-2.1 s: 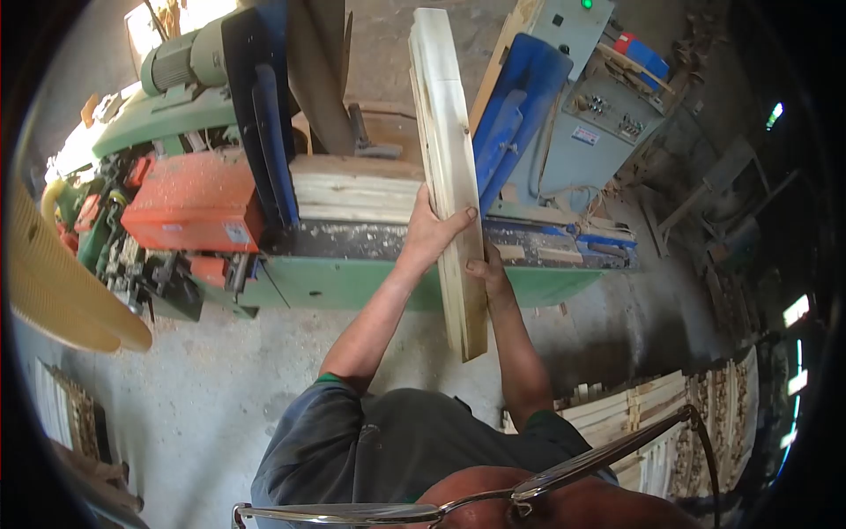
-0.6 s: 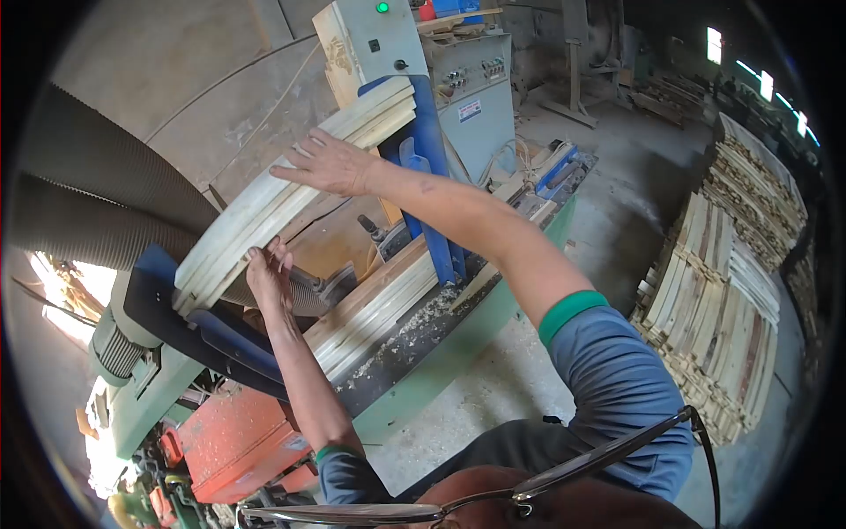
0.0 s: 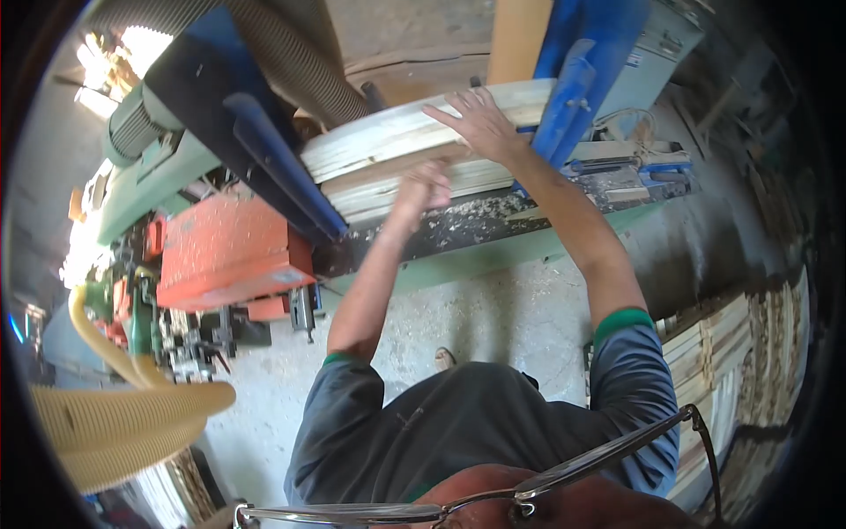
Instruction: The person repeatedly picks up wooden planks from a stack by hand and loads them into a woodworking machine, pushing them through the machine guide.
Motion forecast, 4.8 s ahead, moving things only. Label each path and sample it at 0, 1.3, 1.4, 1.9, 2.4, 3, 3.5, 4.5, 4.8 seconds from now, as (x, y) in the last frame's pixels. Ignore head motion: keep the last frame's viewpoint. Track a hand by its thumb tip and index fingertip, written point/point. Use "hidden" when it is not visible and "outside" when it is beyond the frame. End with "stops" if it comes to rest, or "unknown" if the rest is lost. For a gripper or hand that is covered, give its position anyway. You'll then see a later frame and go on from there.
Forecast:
bundle of pale wooden planks: (416, 130) (429, 136) (442, 144) (442, 144) (442, 144) (414, 133) (417, 140) (378, 129) (378, 129)
left hand: (431, 164)/(446, 170) (387, 148)/(379, 127) (415, 154)/(393, 125) (523, 252)/(511, 227) (413, 160)/(404, 129) (407, 128)/(399, 123) (443, 145)/(438, 120) (586, 364)/(581, 359) (601, 357)/(592, 348)
right hand: (464, 124)/(429, 107) (555, 418)/(561, 405) (572, 419)/(577, 411) (570, 456)/(573, 451) (571, 442)/(575, 436) (563, 417)/(570, 407) (559, 417)/(568, 409) (579, 428)/(583, 423) (579, 446)/(581, 444)

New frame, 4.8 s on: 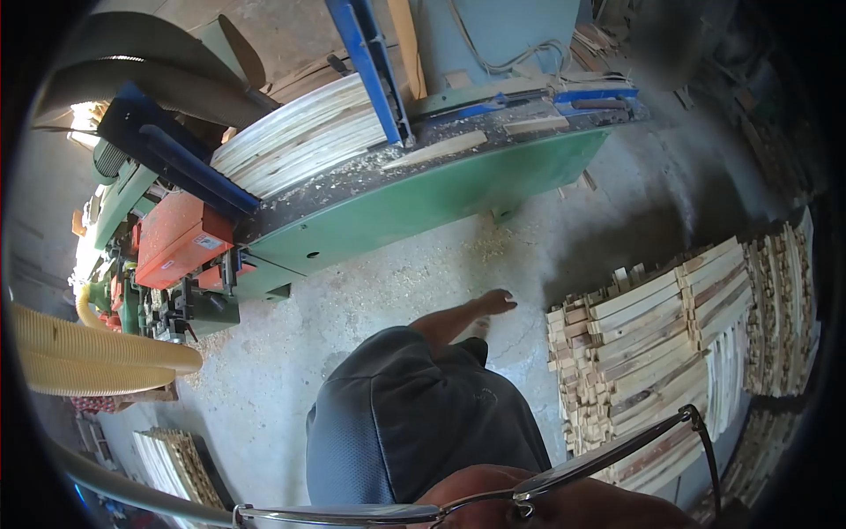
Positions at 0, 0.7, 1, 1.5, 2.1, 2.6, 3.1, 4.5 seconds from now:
bundle of pale planks with one brown plank: hidden (722, 322) (722, 322) (722, 322) (719, 322) (726, 330) (726, 367) (359, 392)
left hand: (517, 307)/(510, 298) (628, 305)/(631, 296) (659, 342)/(669, 325) (658, 367)/(669, 348) (660, 367)/(668, 347) (660, 366)/(669, 347) (668, 364)/(678, 346) (299, 389)/(329, 341)
right hand: (521, 417)/(528, 415) (594, 399)/(599, 400) (663, 390)/(658, 387) (714, 350)/(708, 352) (726, 316)/(722, 325) (734, 325)/(732, 322) (727, 381)/(724, 366) (416, 443)/(384, 389)

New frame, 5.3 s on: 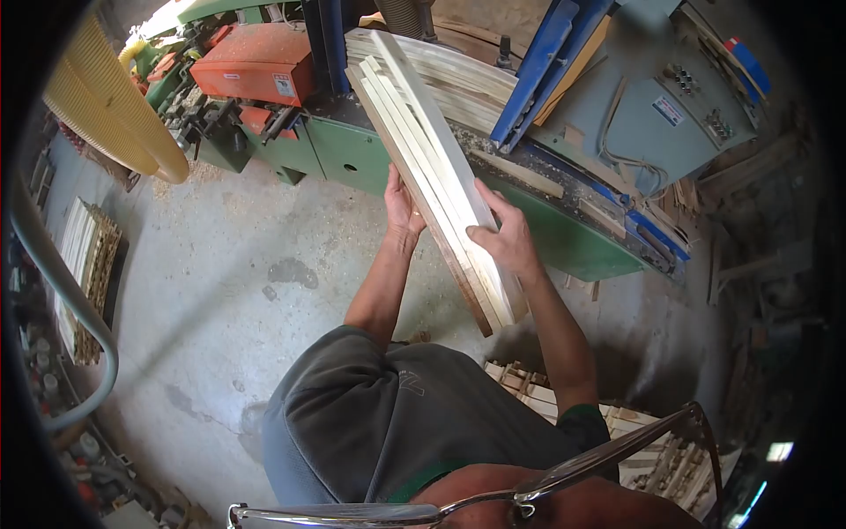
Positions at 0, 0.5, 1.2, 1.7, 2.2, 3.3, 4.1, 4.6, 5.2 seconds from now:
bundle of pale planks with one brown plank: (436, 188) (426, 178) (404, 62) outside outside (443, 52) stops
left hand: (392, 164)/(424, 154) (384, 137)/(427, 121) (386, 50)/(410, 51) outside outside (433, 52)/(441, 23) (462, 69)/(463, 41) (446, 384)/(438, 373) (541, 409)/(549, 400)
right hand: (474, 230)/(482, 179) (461, 204)/(455, 173) (402, 137)/(432, 91) (469, 104)/(493, 76) (461, 255)/(482, 251) (426, 338)/(435, 342) (417, 382)/(427, 381) (411, 445)/(419, 444) (447, 472)/(445, 473)

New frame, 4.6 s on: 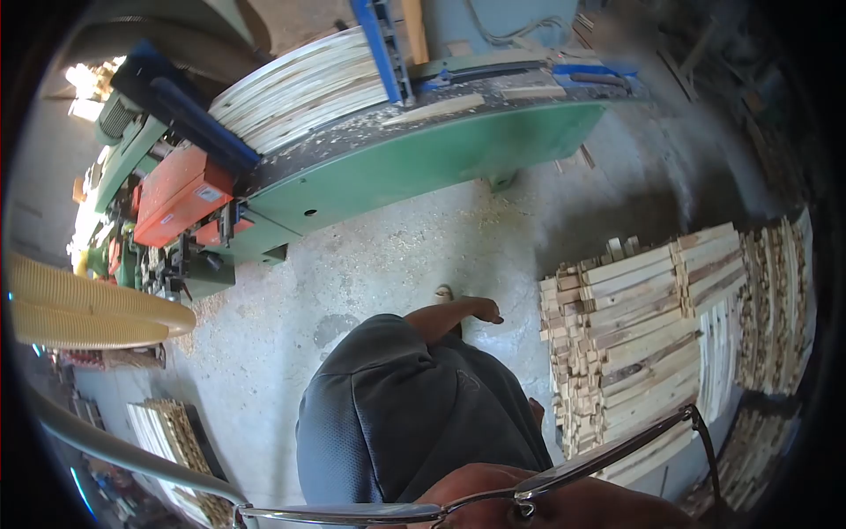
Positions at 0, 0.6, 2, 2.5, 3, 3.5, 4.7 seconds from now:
bundle of cream wooden planks: hidden (732, 291) (727, 301) (735, 305) (754, 334) (716, 298) (312, 246)
left hand: (504, 325)/(493, 320) (604, 290)/(606, 276) unknown
right hand: (520, 398)/(527, 393) (562, 401)/(564, 402) (721, 294)/(716, 303) (725, 301)/(724, 300) (717, 355)/(711, 343) (675, 329)/(700, 304) (427, 363)/(410, 303)

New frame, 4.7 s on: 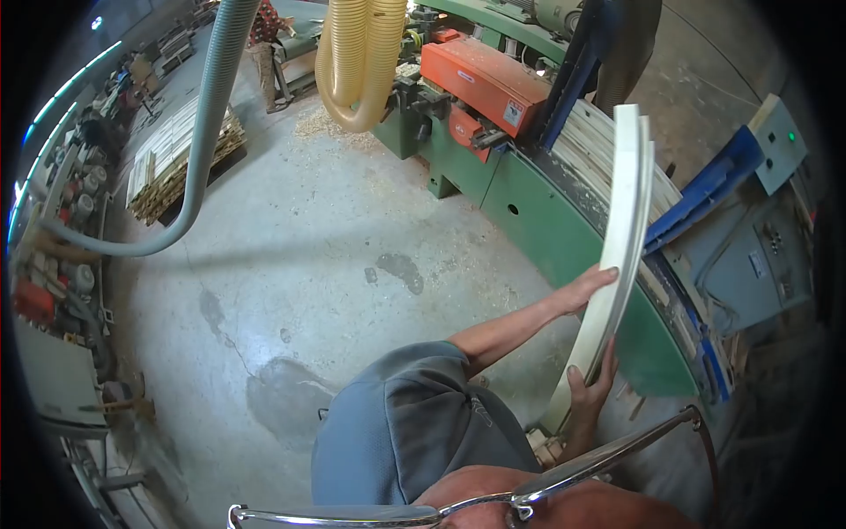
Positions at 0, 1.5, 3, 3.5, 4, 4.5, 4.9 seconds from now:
bundle of cream wooden planks: (621, 251) (720, 108) (669, 113) (641, 145) (635, 142) stops
left hand: (612, 262)/(628, 263) (707, 113)/(721, 81) (658, 112)/(683, 105) (639, 149)/(654, 131) (641, 148)/(653, 128) (637, 162)/(646, 138) (508, 322)/(506, 308)
right hand: (574, 373)/(613, 335) (737, 126)/(752, 125) (644, 225)/(640, 228) (601, 314)/(600, 316) (538, 353)/(537, 358) (501, 384)/(503, 390) (457, 427)/(457, 428)

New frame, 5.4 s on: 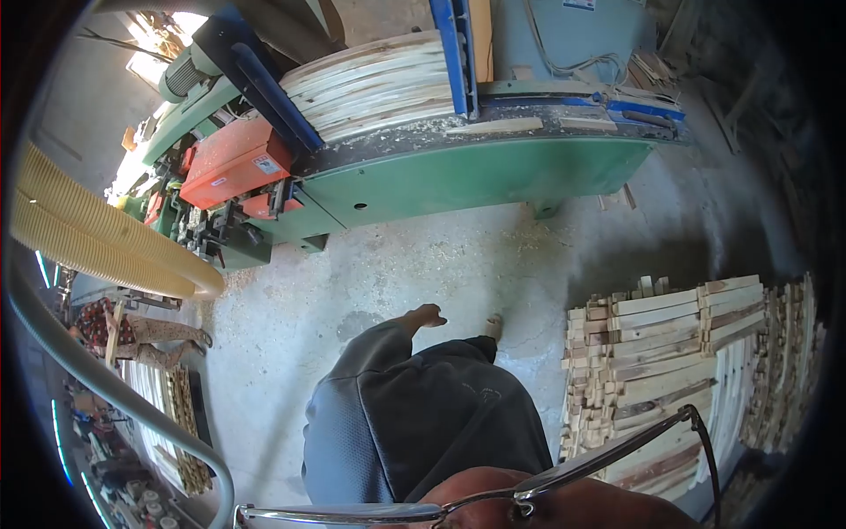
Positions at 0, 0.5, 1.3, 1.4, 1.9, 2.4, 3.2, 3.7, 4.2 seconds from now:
bundle of brown-streaked wooden planks: hidden hidden (736, 339) (736, 339) (736, 339) (743, 352) (724, 343) (571, 274) (399, 255)
left hand: (447, 323)/(438, 312) (540, 303)/(539, 284) (676, 369)/(691, 346) (672, 367)/(688, 344) (672, 369)/(685, 343) (675, 367)/(689, 343) (714, 331)/(712, 338) (534, 265)/(583, 255) (381, 271)/(428, 232)
right hand: (544, 400)/(546, 399) (571, 421)/(573, 422) (681, 386)/(680, 387) (695, 376)/(693, 378) (730, 334)/(728, 344) (738, 356)/(735, 347) (709, 386)/(705, 367) (573, 349)/(596, 306) (473, 328)/(461, 283)

